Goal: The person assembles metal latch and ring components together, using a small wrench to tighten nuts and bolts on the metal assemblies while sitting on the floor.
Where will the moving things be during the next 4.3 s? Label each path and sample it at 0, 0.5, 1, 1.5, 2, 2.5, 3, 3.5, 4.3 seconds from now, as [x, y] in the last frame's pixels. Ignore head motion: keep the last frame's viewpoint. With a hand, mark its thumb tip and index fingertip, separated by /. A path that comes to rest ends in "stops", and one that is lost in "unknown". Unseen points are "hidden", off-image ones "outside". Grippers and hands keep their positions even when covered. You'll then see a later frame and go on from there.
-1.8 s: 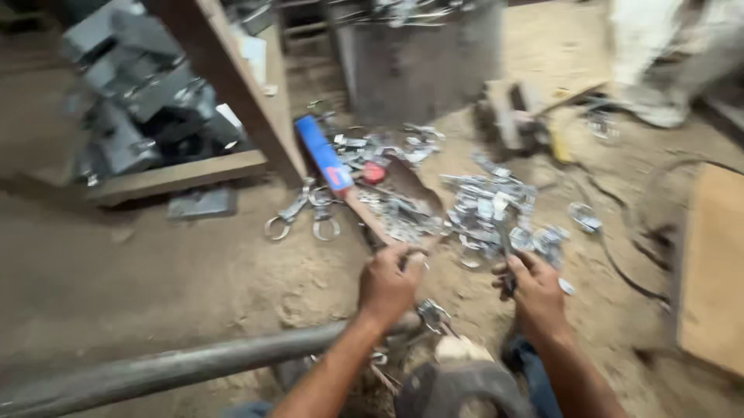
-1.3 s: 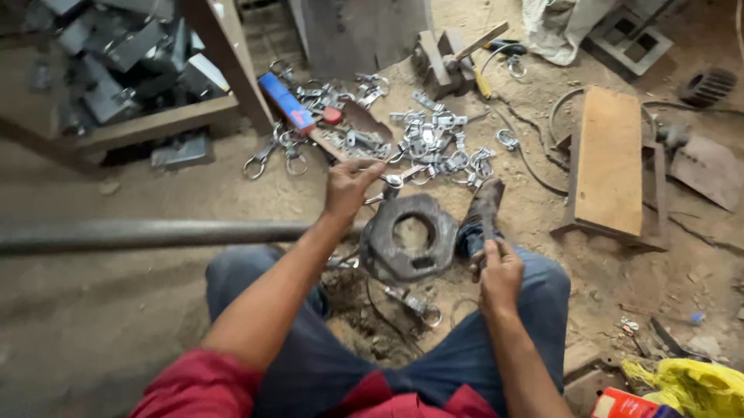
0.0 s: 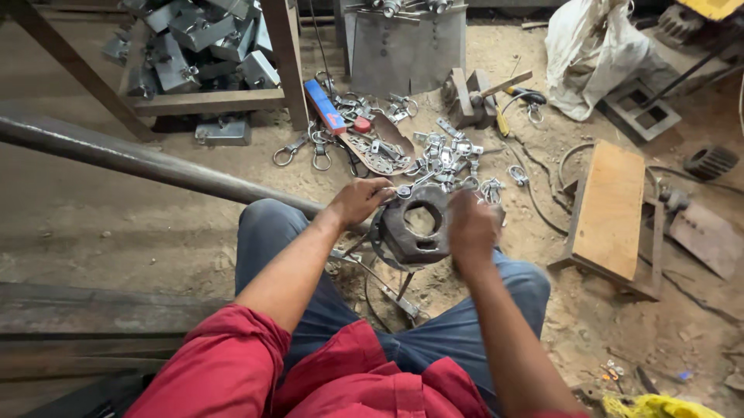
small open-end wrench: hidden [436, 209] [442, 202] [467, 165] [450, 204] [461, 222] [446, 231] [430, 240] [429, 243]
steel ring shackle with flat bracket: [405, 192] [414, 197] [416, 200] [415, 197] [415, 199] [412, 187] [404, 200] [411, 216] [413, 212]
left hand: [393, 192]/[391, 188] [404, 195]/[404, 192] [407, 198]/[406, 192] [404, 196]/[404, 190] [405, 196]/[406, 190] [406, 184]/[408, 178] [424, 184]/[409, 199] [405, 196]/[414, 204] [412, 202]/[409, 209]
right hand: [456, 201]/[462, 199] [445, 210]/[451, 215] [443, 206]/[448, 215] [466, 191]/[464, 200] [441, 209]/[448, 219] [455, 238]/[449, 242] [452, 246]/[444, 232] [434, 250]/[435, 232] [442, 250]/[434, 236]

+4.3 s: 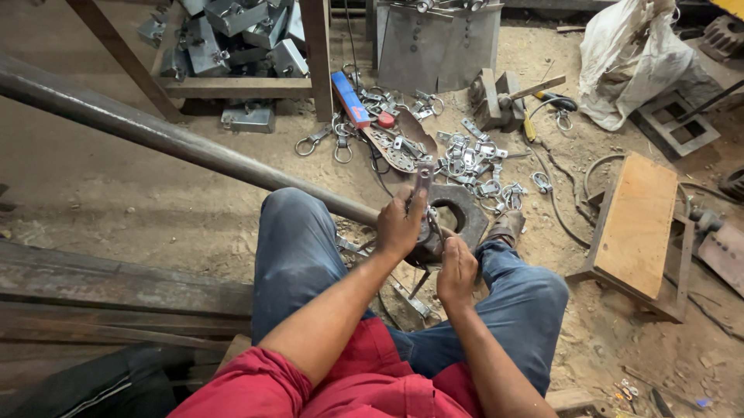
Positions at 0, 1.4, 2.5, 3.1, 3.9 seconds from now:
small open-end wrench: [438, 233] [441, 232] [442, 214] [434, 175] [421, 145]
steel ring shackle with flat bracket: [423, 202] [431, 212] [430, 196] [417, 168] [395, 134]
left hand: [423, 192]/[419, 200] [438, 203]/[428, 228] [437, 176]/[426, 204] [417, 146]/[415, 168] [394, 116]/[396, 139]
right hand: [451, 239]/[443, 227] [450, 234]/[444, 237] [449, 216]/[447, 230] [437, 173]/[437, 187] [424, 140]/[425, 164]

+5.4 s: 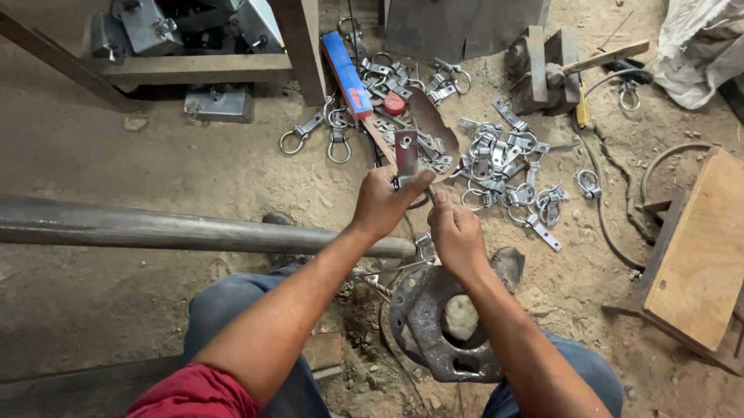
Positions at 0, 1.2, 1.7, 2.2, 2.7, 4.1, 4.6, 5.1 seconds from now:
small open-end wrench: [431, 195] [424, 192] [429, 192] [444, 202] [430, 188] [432, 192] [465, 214] [456, 178]
steel ring shackle with flat bracket: [407, 172] [403, 168] [409, 170] [422, 196] [406, 157] [414, 175] [407, 161] [405, 156]
left hand: [430, 176]/[416, 191] [416, 168]/[413, 192] [417, 164]/[415, 191] [422, 167]/[433, 218] [420, 157]/[411, 178] [412, 158]/[420, 191] [389, 142]/[417, 149] [368, 136]/[420, 153]
right hand: [441, 194]/[435, 231] [437, 191]/[428, 228] [439, 194]/[438, 227] [452, 197]/[455, 215] [444, 190]/[437, 224] [443, 194]/[450, 235] [466, 184]/[454, 183] [466, 199]/[458, 192]

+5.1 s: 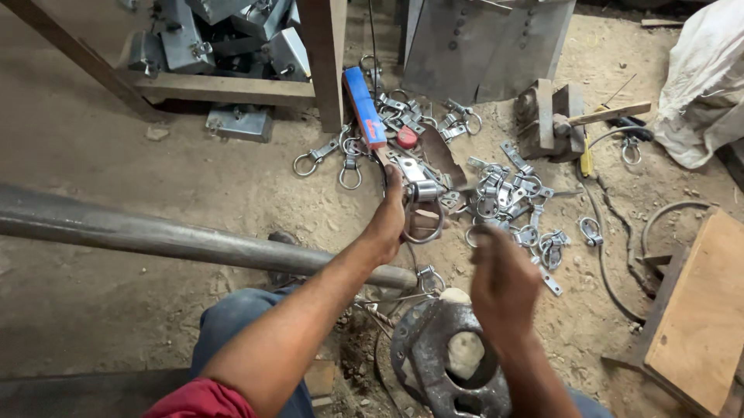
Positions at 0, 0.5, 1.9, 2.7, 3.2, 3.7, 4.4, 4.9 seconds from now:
small open-end wrench: [475, 218] [507, 222] [474, 224] [496, 215] [502, 214] [492, 214] [470, 213] [584, 227]
steel ring shackle with flat bracket: [424, 192] [432, 202] [432, 205] [454, 192] [461, 197] [453, 203] [426, 194] [431, 206]
left hand: [391, 168]/[439, 189] [433, 198]/[446, 190] [403, 164]/[445, 170] [428, 179]/[446, 164] [388, 163]/[409, 139] [461, 237]/[442, 188] [424, 190]/[428, 182] [414, 176]/[423, 193]
right hand: [484, 240]/[475, 233] [492, 229]/[483, 224] [465, 233]/[451, 233] [481, 229]/[469, 226] [486, 227]/[472, 227] [477, 230]/[469, 230] [473, 228]/[465, 225] [588, 228]/[570, 217]

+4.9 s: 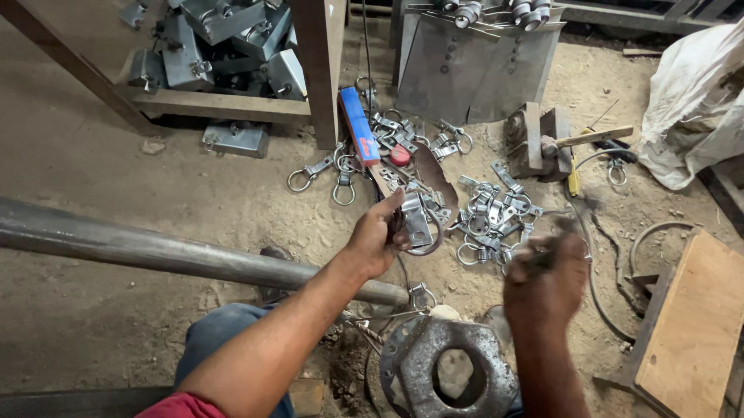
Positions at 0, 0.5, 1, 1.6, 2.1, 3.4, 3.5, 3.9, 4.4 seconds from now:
small open-end wrench: [560, 236] [517, 239] [479, 242] [447, 256] [471, 244] [460, 239] [469, 234] [471, 260] [566, 222]
steel ring shackle with flat bracket: [417, 219] [408, 222] [409, 219] [417, 226] [437, 243] [423, 226] [433, 219] [443, 231] [432, 209]
left hand: [400, 191]/[410, 207] [393, 190]/[417, 200] [392, 183]/[418, 206] [406, 190]/[426, 218] [433, 224]/[442, 204] [417, 196]/[426, 222] [412, 200]/[440, 209] [427, 207]/[435, 206] [428, 213]/[425, 211]
right hand: [564, 237]/[547, 227] [514, 244]/[485, 257] [476, 244]/[466, 241] [468, 277]/[463, 266] [448, 257]/[448, 249] [449, 255]/[441, 250] [458, 249]/[447, 246] [479, 243]/[465, 249] [551, 241]/[534, 233]

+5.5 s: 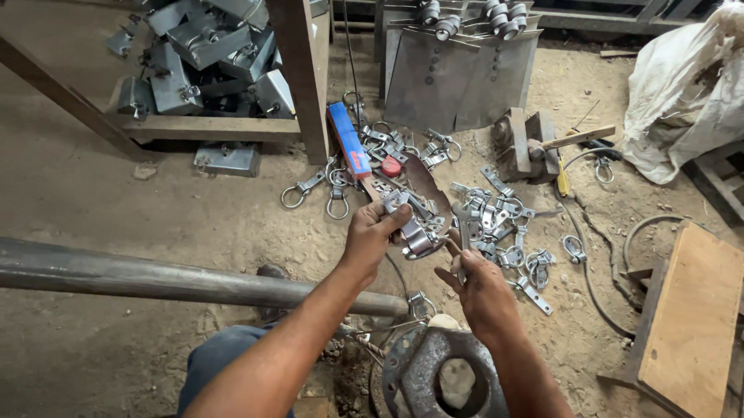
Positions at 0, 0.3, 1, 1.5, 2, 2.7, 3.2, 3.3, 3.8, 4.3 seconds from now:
small open-end wrench: [464, 236] [466, 239] [460, 238] [455, 242] [461, 241] [456, 244] [476, 239] [474, 239] [474, 241] [454, 253]
steel ring shackle with flat bracket: [415, 236] [403, 245] [412, 252] [415, 262] [413, 259] [435, 258] [429, 244] [428, 245] [426, 243] [420, 241]
left hand: [408, 208]/[409, 215] [404, 200]/[407, 211] [419, 219]/[415, 220] [425, 228]/[423, 233] [423, 223]/[418, 231] [432, 233]/[447, 237] [424, 219]/[429, 231] [421, 221]/[428, 230] [419, 216]/[427, 223] [411, 215]/[439, 211]
right hand: [469, 256]/[461, 270] [468, 253]/[452, 273] [463, 255]/[448, 274] [460, 255]/[437, 269] [453, 262]/[449, 246] [450, 255]/[441, 258] [464, 250]/[459, 251] [460, 252]/[457, 254] [456, 252]/[454, 257] [454, 256]/[449, 263]

